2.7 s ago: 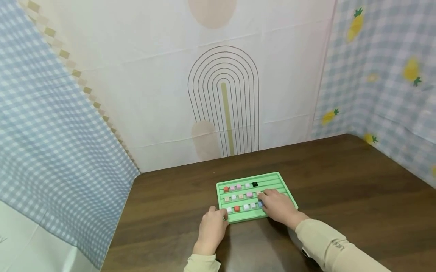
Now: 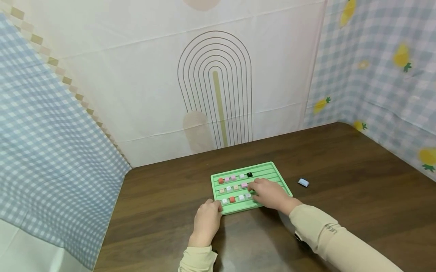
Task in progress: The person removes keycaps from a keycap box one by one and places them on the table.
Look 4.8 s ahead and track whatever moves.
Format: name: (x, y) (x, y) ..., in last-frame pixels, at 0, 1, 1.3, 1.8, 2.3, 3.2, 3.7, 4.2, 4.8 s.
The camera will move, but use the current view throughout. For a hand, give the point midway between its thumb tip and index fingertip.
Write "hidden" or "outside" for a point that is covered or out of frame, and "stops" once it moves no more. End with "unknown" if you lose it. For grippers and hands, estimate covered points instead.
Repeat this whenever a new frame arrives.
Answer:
white keycap: (248, 196) (252, 192) (278, 180) (313, 186) stops
white keycap: (242, 198) (242, 198) (242, 198) (242, 198) (242, 198) (240, 198) (240, 198) (240, 199) (255, 188)
right hand: (252, 194) (253, 191) (277, 179) (313, 188) (307, 182) (241, 197) (242, 197) (242, 197) (255, 188)

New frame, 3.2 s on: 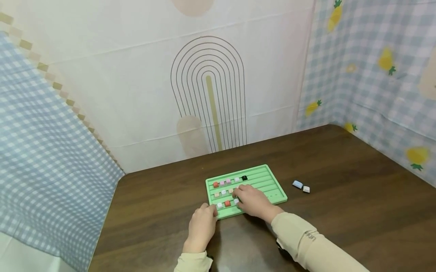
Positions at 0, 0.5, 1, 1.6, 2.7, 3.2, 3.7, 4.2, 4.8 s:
white keycap: (236, 202) (236, 202) (236, 202) (250, 191) (315, 191) stops
red keycap: (228, 203) (228, 203) (228, 203) (228, 203) (228, 203) (228, 203) (228, 203) (227, 204) (243, 190)
right hand: (236, 201) (237, 200) (238, 200) (250, 191) (315, 192) (285, 183) (237, 197) (228, 202) (245, 191)

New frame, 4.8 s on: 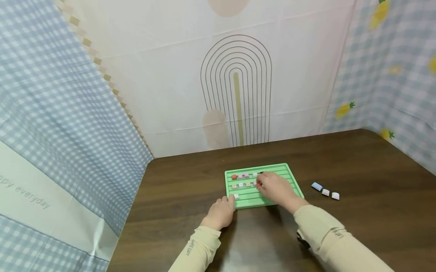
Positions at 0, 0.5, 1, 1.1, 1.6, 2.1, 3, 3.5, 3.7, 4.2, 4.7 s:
red keycap: (258, 185) (335, 185) (343, 197) stops
white keycap: (236, 196) (236, 196) (236, 196) (236, 196) (236, 196) (236, 196) (235, 197) (267, 182) (295, 178) (353, 199) (350, 200)
right hand: (260, 186) (331, 187) (342, 199) (341, 196) (298, 185) (251, 192) (238, 194) (269, 182) (295, 179) (352, 200) (350, 198)

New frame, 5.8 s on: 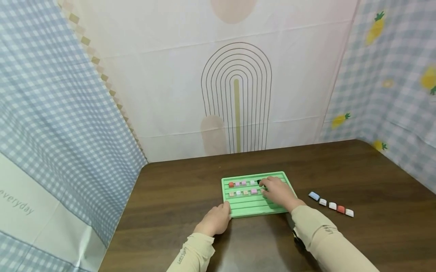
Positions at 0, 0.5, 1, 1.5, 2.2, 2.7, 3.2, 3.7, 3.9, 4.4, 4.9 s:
beige keycap: (263, 190) (263, 190) (282, 185) (309, 199) stops
pink keycap: (254, 192) (254, 192) (254, 192) (254, 192) (254, 192) (254, 192) (252, 192) (252, 191) (256, 189) (303, 192) (318, 207)
right hand: (262, 189) (262, 190) (281, 186) (309, 198) (297, 192) (257, 190) (253, 190) (253, 190) (257, 188) (301, 193) (319, 208)

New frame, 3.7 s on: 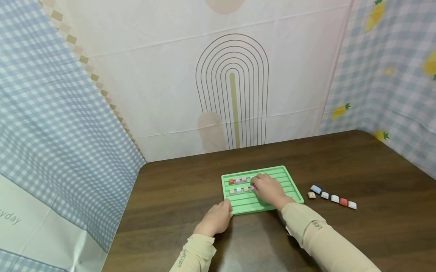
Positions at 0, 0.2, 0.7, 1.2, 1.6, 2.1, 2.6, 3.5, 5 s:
pink keycap: (253, 188) (257, 185) (304, 187) (320, 202) stops
beige keycap: (246, 189) (246, 189) (246, 189) (246, 189) (246, 189) (246, 189) (246, 189) (246, 190) (330, 205)
right hand: (253, 187) (258, 184) (303, 188) (321, 203) (319, 198) (282, 188) (249, 188) (246, 188) (328, 203)

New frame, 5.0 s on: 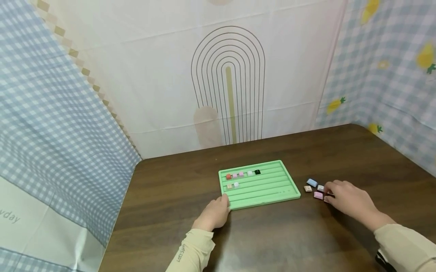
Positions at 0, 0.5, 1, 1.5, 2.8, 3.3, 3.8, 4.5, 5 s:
white keycap: (236, 184) (236, 184) (236, 184) (236, 187) (339, 201) stops
right hand: (324, 196) (283, 179) (239, 184) (237, 185) (338, 202) (336, 202) (270, 183) (230, 186) (232, 183)

